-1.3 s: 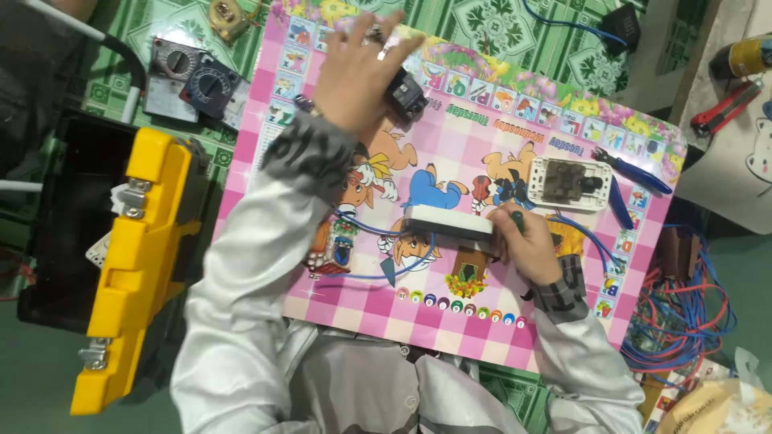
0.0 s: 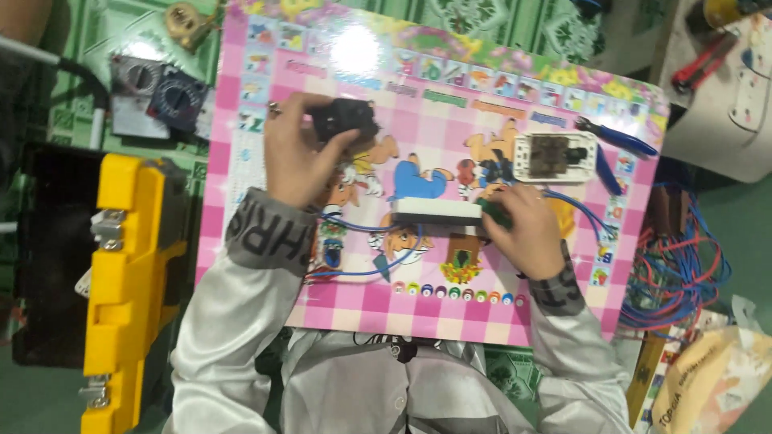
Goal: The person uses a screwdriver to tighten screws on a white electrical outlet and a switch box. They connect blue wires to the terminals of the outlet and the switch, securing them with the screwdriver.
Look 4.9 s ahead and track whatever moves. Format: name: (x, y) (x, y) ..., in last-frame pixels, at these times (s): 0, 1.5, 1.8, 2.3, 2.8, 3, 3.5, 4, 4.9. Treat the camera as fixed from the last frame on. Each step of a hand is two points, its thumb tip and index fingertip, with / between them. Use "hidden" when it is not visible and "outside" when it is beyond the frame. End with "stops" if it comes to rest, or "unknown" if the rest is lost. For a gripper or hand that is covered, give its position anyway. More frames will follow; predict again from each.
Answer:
white outlet box with black base and blue wires: (437, 215) (448, 237) (454, 234) (455, 236) (448, 238) (448, 239) (453, 225) (426, 227) (440, 239)
green-handled screwdriver: (493, 212) hidden hidden hidden hidden hidden hidden (483, 222) (528, 252)
left hand: (353, 130)/(329, 106) (421, 208)/(424, 205) (425, 235)/(428, 203) (429, 254)/(439, 215) (430, 252)/(440, 214) (428, 253)/(440, 215) (419, 218)/(444, 202) (398, 240)/(405, 199) (415, 248)/(434, 209)
right hand: (488, 213)/(491, 204) (487, 229)/(480, 218) (496, 232)/(492, 216) (446, 239)/(439, 229) (457, 229)/(456, 226) (457, 231)/(458, 227) (451, 266)/(450, 246) (439, 295)/(437, 284) (514, 264)/(510, 250)

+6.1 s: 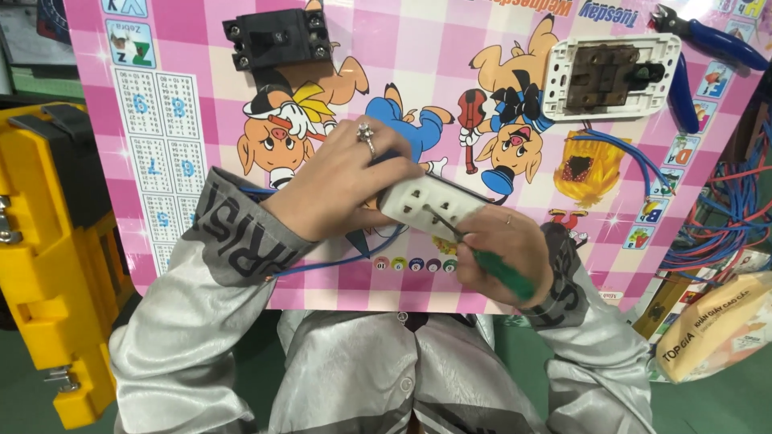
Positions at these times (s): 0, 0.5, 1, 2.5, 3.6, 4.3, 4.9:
white outlet box with black base and blue wires: (434, 207) (433, 209) (433, 204) (411, 197) (427, 198) stops
green-handled screwdriver: (485, 259) (517, 256) (494, 266) (464, 231) (487, 222) (483, 224) (482, 227)
right hand: (458, 245)/(472, 246) (492, 248)/(498, 244) (474, 254)/(482, 248) (426, 230)/(453, 221) (442, 206)/(469, 215) (443, 234)/(447, 217) (444, 225)/(462, 221)

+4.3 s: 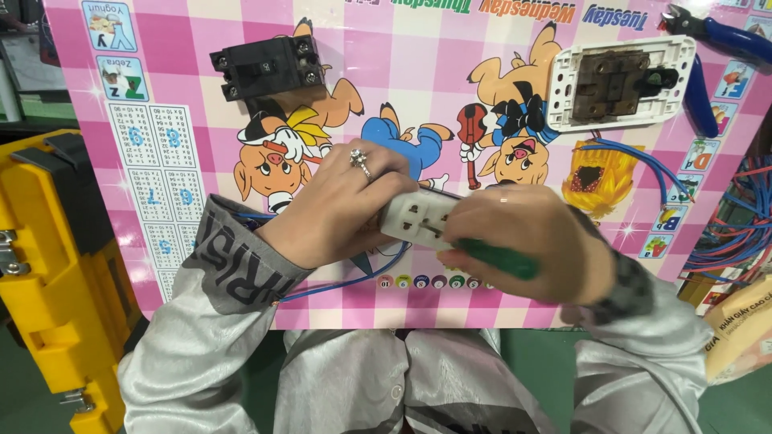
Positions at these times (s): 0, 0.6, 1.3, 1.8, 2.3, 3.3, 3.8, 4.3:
green-handled screwdriver: (481, 252) (483, 257) (484, 259) (475, 260) (480, 263) (532, 202) (525, 227) (474, 270)
right hand: (442, 259)/(445, 240) (443, 248)/(462, 245) (451, 253)/(460, 244) (435, 257)/(441, 245) (502, 234)/(451, 262) (597, 206)/(537, 225) (579, 231)/(518, 249) (490, 295)/(463, 286)

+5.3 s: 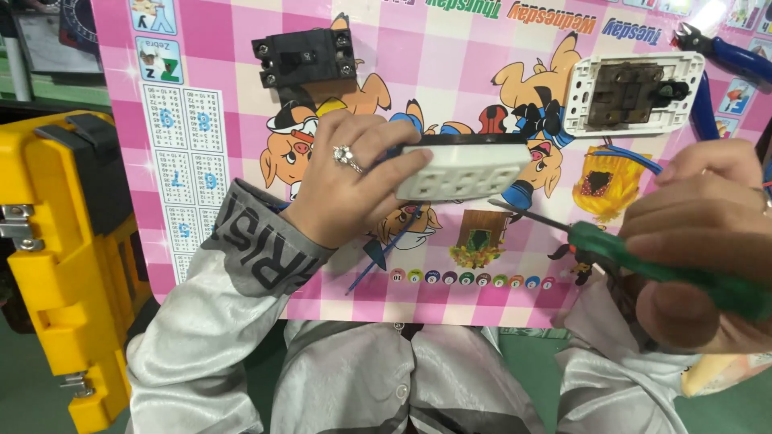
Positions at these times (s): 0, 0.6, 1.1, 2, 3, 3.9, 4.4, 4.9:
white outlet box with black base and blue wires: (461, 169) (473, 174) (468, 174) (454, 163) (628, 139) (446, 165) (427, 185) (433, 179)
green-handled screwdriver: (633, 259) (640, 269) (654, 278) (538, 182) (677, 169) hidden hidden (602, 192)
left hand: (420, 168)/(419, 155) (425, 181)/(415, 148) (414, 173)/(414, 149) (428, 193)/(414, 129) (397, 200)/(399, 114) (428, 203)/(435, 132) (433, 242)/(447, 149) (439, 234)/(457, 125)
right hand: (693, 302)/(637, 254) (661, 329)/(671, 286) (682, 323)/(683, 293) (494, 222)/(515, 128) (594, 181)/(640, 130) unknown

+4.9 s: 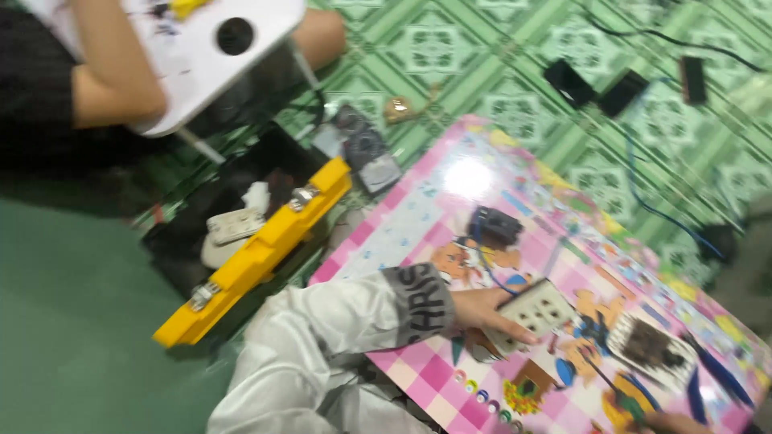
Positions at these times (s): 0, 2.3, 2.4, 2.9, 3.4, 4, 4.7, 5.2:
white outlet box with black base and blue wires: (531, 315) (517, 305) (516, 305) (514, 317) (525, 323) (522, 318) (521, 332) (519, 336)
green-handled screwdriver: (624, 398) outside (450, 433) outside (560, 401) (561, 400) (554, 400) (556, 406)
left hand: (532, 338)/(550, 300) (525, 317)/(526, 305) (527, 319)/(532, 309) (521, 307)/(528, 326) (534, 335)/(543, 310) (528, 342)/(535, 308) (531, 363)/(535, 316) (527, 371)/(533, 328)
right hand: (675, 424)/(663, 422) outside outside (554, 420)/(563, 413) (553, 400)/(557, 392) (549, 395)/(559, 390) (545, 397)/(553, 391) (542, 395)/(548, 398)

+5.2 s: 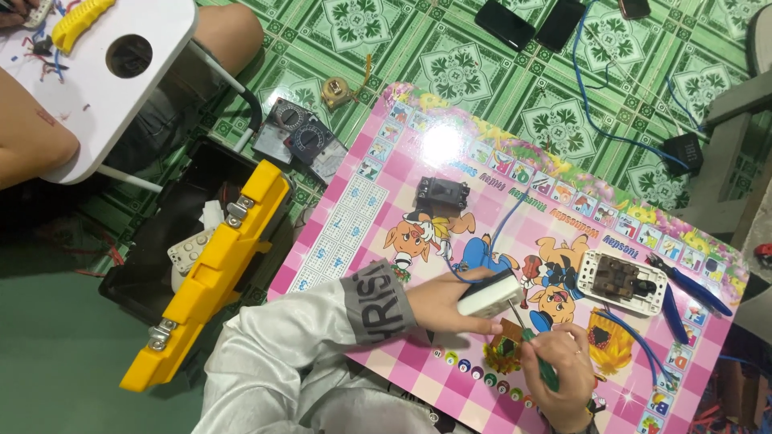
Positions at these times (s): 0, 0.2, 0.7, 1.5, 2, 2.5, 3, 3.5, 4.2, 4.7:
white outlet box with black base and blue wires: (489, 294) (484, 295) (473, 261) (480, 306) (484, 290) (484, 290) (484, 290) (484, 290) (487, 241) (452, 223)
green-handled screwdriver: (538, 354) (528, 357) (559, 373) (525, 325) (538, 313) (541, 307) (537, 305) (544, 307) (607, 319) (674, 357)
left hand: (497, 330)/(502, 283) (490, 334)/(494, 286) (473, 260)/(488, 259) (509, 276)/(490, 274) (410, 83)/outside (300, 78)/outside (295, 101)/outside (550, 258)/(543, 246) (478, 248)/(495, 192) (452, 262)/(483, 198)
right hand: (523, 347)/(529, 349) (513, 347)/(520, 352) (555, 371)/(540, 366) (516, 331)/(524, 318) (530, 315)/(534, 298) (530, 308)/(538, 304) (529, 309)/(540, 300) (537, 311)/(543, 296) (609, 327)/(618, 309) (703, 386)/(683, 354)

